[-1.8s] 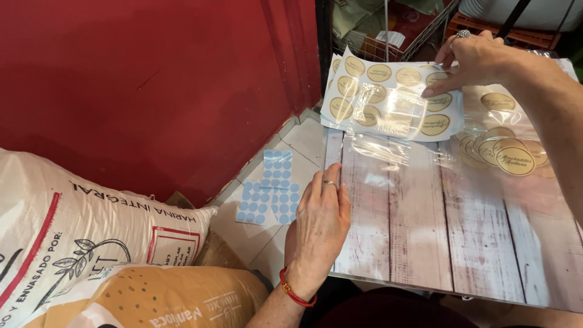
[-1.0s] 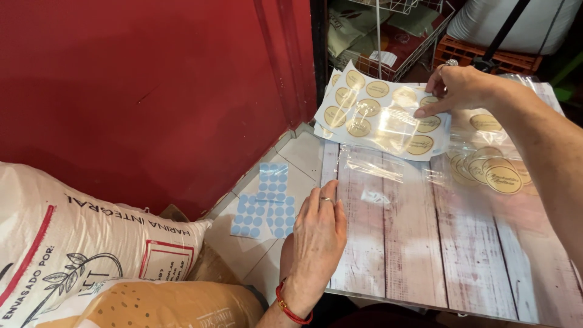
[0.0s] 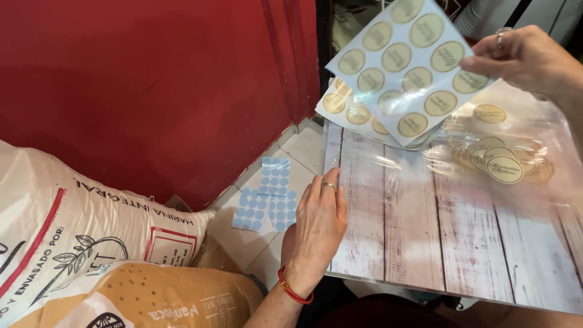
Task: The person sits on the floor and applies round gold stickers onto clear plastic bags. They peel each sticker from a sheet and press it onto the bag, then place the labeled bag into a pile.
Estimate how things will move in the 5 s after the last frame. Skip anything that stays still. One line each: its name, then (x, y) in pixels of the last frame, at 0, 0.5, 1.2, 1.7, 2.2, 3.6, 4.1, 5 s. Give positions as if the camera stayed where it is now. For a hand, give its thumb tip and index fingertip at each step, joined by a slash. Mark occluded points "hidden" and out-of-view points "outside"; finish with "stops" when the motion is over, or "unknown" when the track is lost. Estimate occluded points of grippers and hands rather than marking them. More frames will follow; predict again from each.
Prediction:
sheet of round gold stickers: (410, 69) (419, 58) (408, 87) (443, 82) (391, 96) (395, 98) stops
clear plastic bag: (378, 178) (378, 178) (373, 177) (294, 157) (299, 174) (418, 186) (513, 169) (485, 167)
left hand: (340, 191)/(336, 170) (372, 195)/(358, 165) (348, 141)/(326, 125) (273, 141)/(266, 136) (281, 168)/(260, 144) (432, 162)/(428, 152) (543, 103)/(533, 102) (468, 142)/(469, 141)
right hand: (468, 65)/(469, 61) (463, 88)/(466, 94) (439, 104)/(438, 107) (373, 105)/(376, 112) (342, 133)/(359, 123) (428, 185)/(428, 170) (488, 246)/(479, 208) outside

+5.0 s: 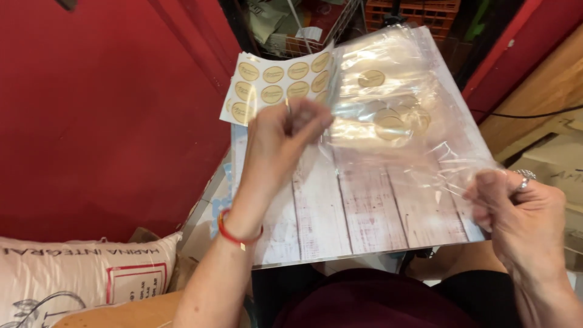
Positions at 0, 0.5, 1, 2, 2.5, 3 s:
clear plastic bag: (364, 137) (283, 185) (276, 178) stops
clear plastic bag: (437, 169) (390, 160) (348, 183) (348, 183) (348, 183) (393, 200)
left hand: (328, 122)/(330, 120) (340, 250)/(342, 249) (394, 257)/(388, 191) (394, 266)/(391, 195) (397, 265)/(393, 200) (392, 257)/(397, 249)
right hand: (488, 174)/(479, 185) (444, 102)/(435, 107) (379, 46)/(385, 40) (342, 51)/(347, 40) (368, 75)/(377, 45) (448, 185)/(452, 155)

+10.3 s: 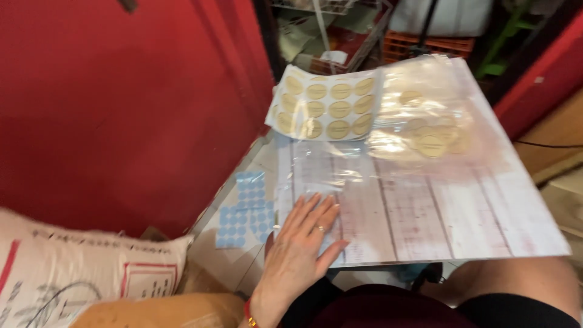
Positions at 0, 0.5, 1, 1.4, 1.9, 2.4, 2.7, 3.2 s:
sheet of round gold stickers: (327, 108) (327, 108) (327, 108) (316, 107) (327, 110) (346, 104) (352, 105) (351, 105)
stack of gold sticker sheets: hidden hidden hidden (318, 110) (330, 113) (348, 108) (353, 109) (352, 109)
clear plastic bag: (323, 178) (323, 178) (323, 178) (323, 178) (327, 178) (338, 160) stops
left hand: (346, 242)/(337, 208) (348, 245)/(338, 209) (330, 213)/(316, 178) (309, 174)/(282, 149) (314, 159)/(301, 150) (315, 141)/(314, 151) stops

